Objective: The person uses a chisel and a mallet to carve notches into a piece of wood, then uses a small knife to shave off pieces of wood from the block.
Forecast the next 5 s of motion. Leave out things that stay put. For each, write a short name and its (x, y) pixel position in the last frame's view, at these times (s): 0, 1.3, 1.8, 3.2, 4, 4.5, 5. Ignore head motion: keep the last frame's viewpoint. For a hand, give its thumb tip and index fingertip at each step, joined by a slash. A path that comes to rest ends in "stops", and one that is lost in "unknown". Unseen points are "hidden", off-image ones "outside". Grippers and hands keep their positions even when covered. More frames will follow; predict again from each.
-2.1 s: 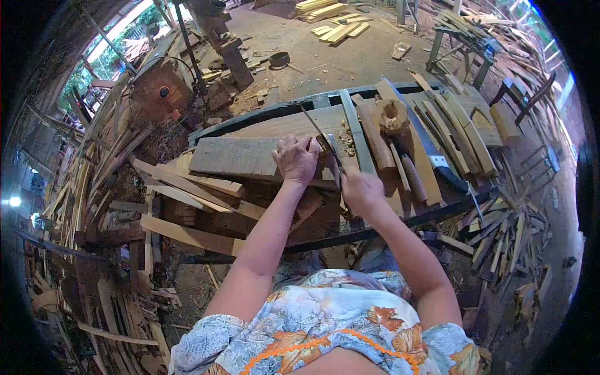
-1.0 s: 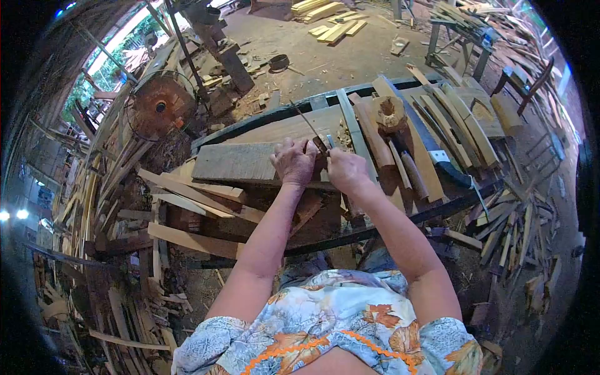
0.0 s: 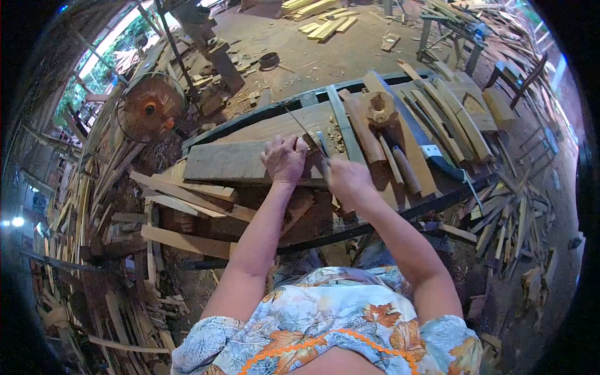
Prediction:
long flat metal file: (310, 136) (305, 130) (306, 131) (316, 145) (327, 163) (329, 165) (316, 146)
right hand: (333, 172)/(334, 171) (323, 159)/(324, 157) (328, 160)/(328, 158) (339, 184)/(340, 179) (350, 201)/(352, 197) (352, 204)/(354, 201) (341, 185)/(342, 181)

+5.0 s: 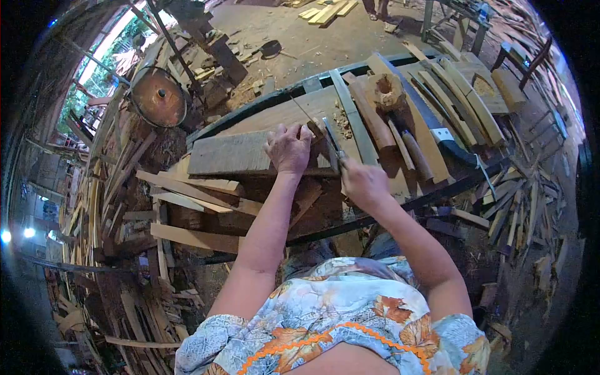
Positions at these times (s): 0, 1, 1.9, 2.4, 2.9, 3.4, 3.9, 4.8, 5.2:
long flat metal file: (321, 133) (311, 119) (313, 121) (364, 141) (379, 129) (380, 129) (380, 130) (332, 136) (334, 141)
small notched wood block: (310, 129) (311, 130) (309, 131) (310, 132) (307, 134) (319, 152) (317, 143) (316, 136) (316, 135)
left hand: (304, 130)/(299, 129) (305, 129)/(299, 127) (305, 129)/(300, 130) (308, 129)/(299, 129) (307, 153)/(294, 132) (307, 164)/(312, 149) (315, 163)/(305, 137) (313, 136)/(307, 131) (313, 135)/(308, 130)
right hand: (349, 174)/(350, 170) (330, 145)/(330, 144) (326, 144)/(330, 144) (374, 172)/(377, 175) (380, 171)/(382, 175) (382, 170)/(382, 173) (383, 166)/(382, 174) (352, 169)/(354, 167) (357, 179)/(360, 175)

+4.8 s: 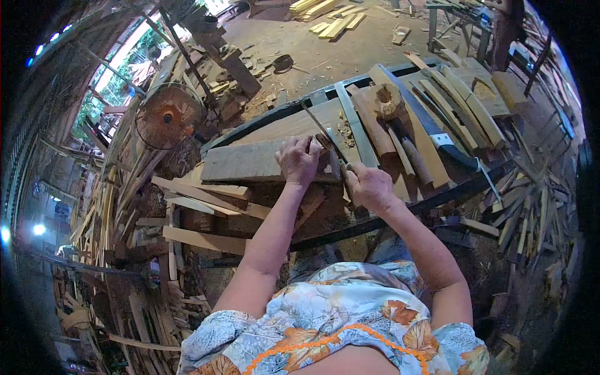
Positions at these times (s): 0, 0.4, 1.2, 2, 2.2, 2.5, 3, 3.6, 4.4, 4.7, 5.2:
long flat metal file: (331, 142) (332, 147) (329, 142) (346, 163) (322, 129) (348, 166) (335, 147) (335, 145) (352, 170) (319, 126) (322, 130)
right hand: (349, 173)/(353, 171) (354, 182)/(358, 179) (349, 176)/(351, 175) (369, 201)/(374, 200) (345, 160)/(346, 164) (376, 205)/(378, 206) (360, 186)/(360, 182) (357, 184)/(361, 179) (378, 210)/(380, 210) (342, 154)/(342, 157) (342, 159)/(346, 160)

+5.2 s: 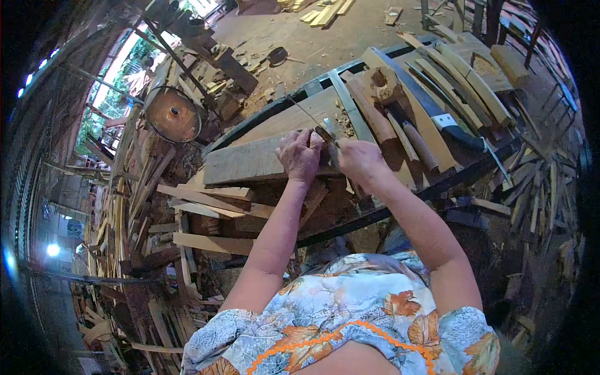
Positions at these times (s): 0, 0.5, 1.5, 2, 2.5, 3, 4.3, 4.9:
long flat metal file: (316, 123) (313, 93) (331, 133) (349, 155) (321, 125) (312, 119) (318, 123) (318, 122)
right hand: (340, 151)/(344, 152) (336, 125)/(339, 135) (354, 169)/(358, 165) (376, 193)/(379, 189) (352, 161)/(352, 161) (342, 148)/(343, 146) (351, 156)/(350, 157) (345, 149)/(345, 149)

